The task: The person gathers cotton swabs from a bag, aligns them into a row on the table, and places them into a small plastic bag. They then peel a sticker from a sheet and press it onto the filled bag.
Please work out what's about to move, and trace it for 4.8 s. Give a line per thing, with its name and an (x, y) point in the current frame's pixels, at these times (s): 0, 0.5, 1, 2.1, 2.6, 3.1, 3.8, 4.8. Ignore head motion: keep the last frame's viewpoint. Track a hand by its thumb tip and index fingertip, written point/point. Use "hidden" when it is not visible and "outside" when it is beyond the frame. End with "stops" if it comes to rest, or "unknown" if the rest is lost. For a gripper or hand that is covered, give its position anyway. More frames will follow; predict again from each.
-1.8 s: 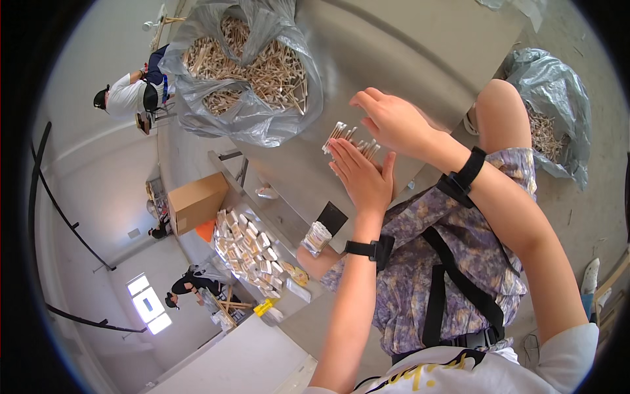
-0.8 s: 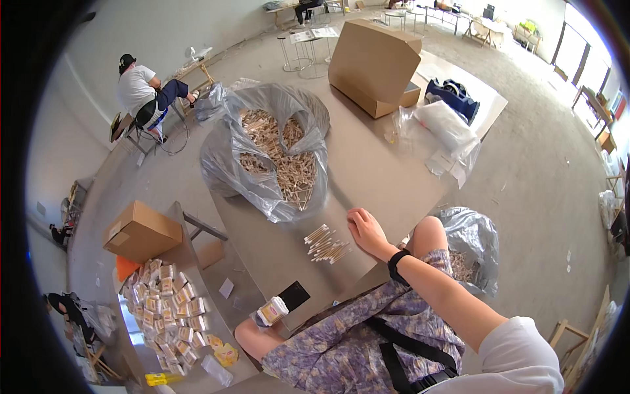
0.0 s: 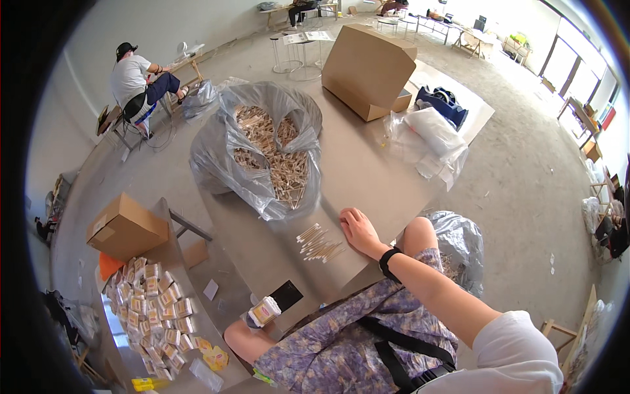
left hand: (172, 278)/(154, 264) (196, 261)/(176, 246) (271, 225)/(248, 209) (319, 260)/(294, 236) (314, 258)/(304, 247) (302, 250)/(298, 251) (296, 252)/(294, 253) (243, 259)/(231, 255)
right hand: (341, 225)/(342, 220) (341, 225)/(341, 219) (336, 225)/(337, 220) (325, 239)/(325, 226) (331, 232)/(330, 221) (328, 231)/(331, 223) stops

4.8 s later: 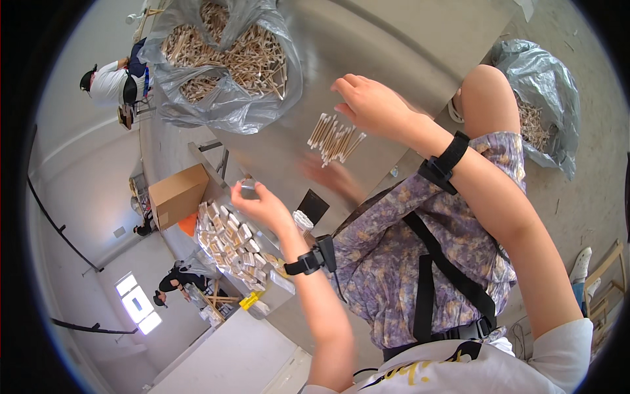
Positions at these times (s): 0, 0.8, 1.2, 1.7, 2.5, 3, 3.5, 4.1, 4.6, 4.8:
row of cotton swabs: (336, 139) (347, 132) (331, 141) (327, 147) (337, 139) (335, 144) (334, 143) (341, 137) (346, 137) (347, 136)
left hand: (255, 181)/(243, 183) (378, 137)/(321, 118) (294, 171)/(289, 158) (290, 171)/(289, 148) (370, 146)/(312, 125) (332, 153)/(327, 156) (357, 173)/(351, 175) (379, 152)/(317, 127) unknown
right hand: (336, 107)/(343, 95) (343, 104)/(343, 88) (329, 107)/(327, 95) (323, 113)/(314, 104) (327, 85)/(321, 80) (328, 85)/(323, 86) (327, 85)/(324, 83) (328, 84)/(327, 84) (373, 128)/(372, 134) (373, 129)/(373, 135)

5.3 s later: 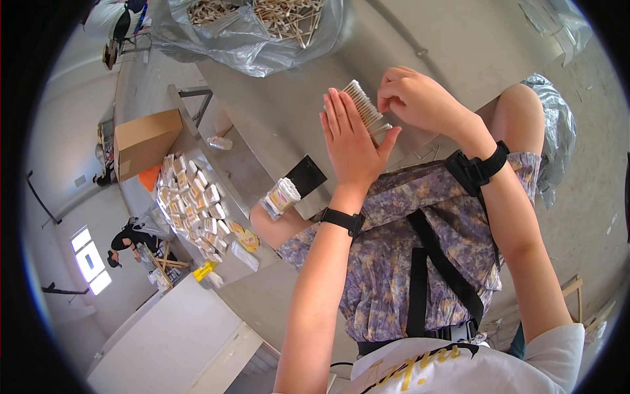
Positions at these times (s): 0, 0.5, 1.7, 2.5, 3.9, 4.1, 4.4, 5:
row of cotton swabs: (363, 108) (366, 112) (367, 112) (368, 113) (345, 141) (328, 156) stops
right hand: (395, 104)/(390, 109) (393, 102)/(387, 108) (387, 96)/(380, 99) (383, 93)/(377, 96) (333, 122)/(314, 97) (316, 138)/(302, 116) (316, 142)/(303, 121) (315, 133)/(302, 111)

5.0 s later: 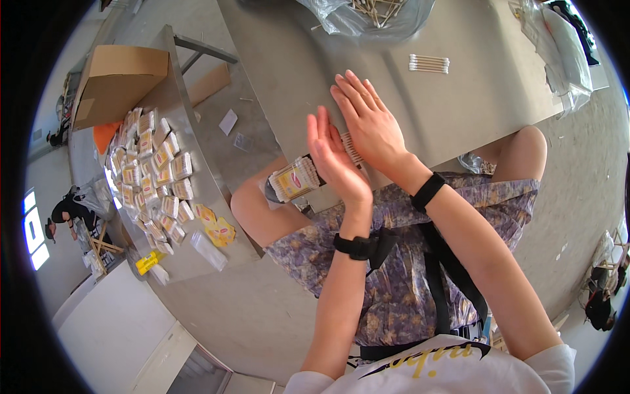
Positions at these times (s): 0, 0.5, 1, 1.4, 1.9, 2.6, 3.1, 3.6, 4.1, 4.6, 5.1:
small labeled plastic bag of swabs: (293, 179) (298, 177) (307, 174) (305, 176) (300, 172) (268, 184) (380, 144) (415, 97) (408, 104) stops
left hand: (303, 144)/(303, 116) (259, 162)/(256, 161) (282, 148)/(294, 163) (304, 188)/(288, 159) (311, 183)/(304, 160) (278, 183)/(271, 174) (398, 146)/(386, 131) (424, 102)/(417, 90) (408, 102)/(403, 90) (400, 100)/(401, 94) (399, 98)/(400, 92)
right hand: (346, 118)/(338, 90) (339, 124)/(327, 96) (301, 145)/(287, 121) (330, 126)/(310, 111) (332, 142)/(317, 120) (460, 169)/(444, 140) (421, 133)/(373, 110) (441, 85)/(408, 80) (431, 85)/(404, 91) (420, 97)/(399, 94) (421, 97)/(400, 90)

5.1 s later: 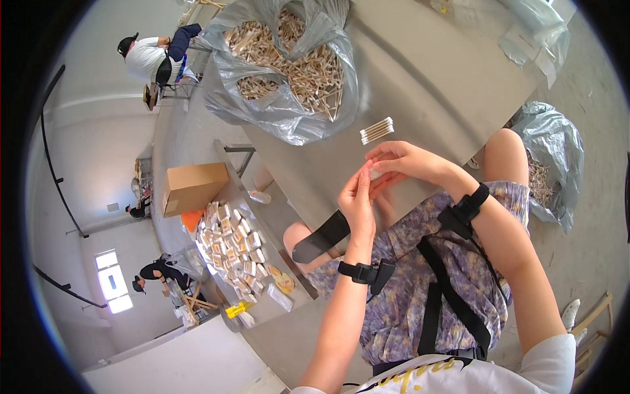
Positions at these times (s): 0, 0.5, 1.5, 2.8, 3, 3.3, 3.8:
small labeled plastic bag of swabs: (373, 173) (367, 159) (373, 155) (364, 172) (362, 170) (368, 179) (371, 184)
left hand: (361, 170)/(368, 161) (354, 167)/(351, 162) (361, 172)/(343, 165) (354, 180)/(350, 169) (352, 179)/(348, 170) (359, 179)/(356, 171) (367, 187)/(363, 178)
right hand: (373, 163)/(368, 159) (366, 165)/(356, 142) (366, 169)/(360, 144) (364, 180)/(349, 168) (365, 175)/(355, 169) (367, 173)/(365, 172) (373, 181)/(373, 179)

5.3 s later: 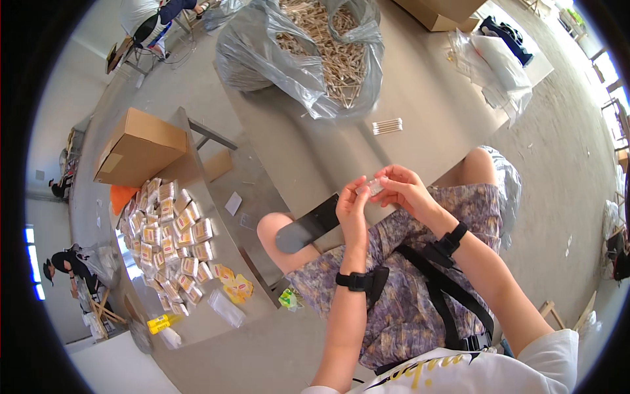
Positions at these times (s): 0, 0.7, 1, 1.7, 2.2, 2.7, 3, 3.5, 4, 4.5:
small labeled plastic bag of swabs: (374, 188) (381, 185) (384, 183) (382, 183) (385, 184) (381, 189) (384, 198) (406, 246) (398, 228) (145, 220)
left hand: (363, 189)/(363, 179) (375, 189)/(374, 184) (375, 184)/(375, 177) (377, 186)/(371, 178) (378, 185)/(377, 180) (373, 189)/(373, 185) (371, 200)/(369, 197) (399, 250)/(394, 244) (377, 256)/(362, 243) (163, 248)/(168, 238)
right hand: (384, 179)/(377, 178) (389, 181)/(383, 178) (391, 176)/(385, 173) (389, 178)/(379, 173) (391, 183)/(386, 181) (390, 181)/(387, 182) (394, 193)/(391, 192) (410, 241)/(411, 241) (414, 205)/(417, 212) (412, 215)/(405, 202)

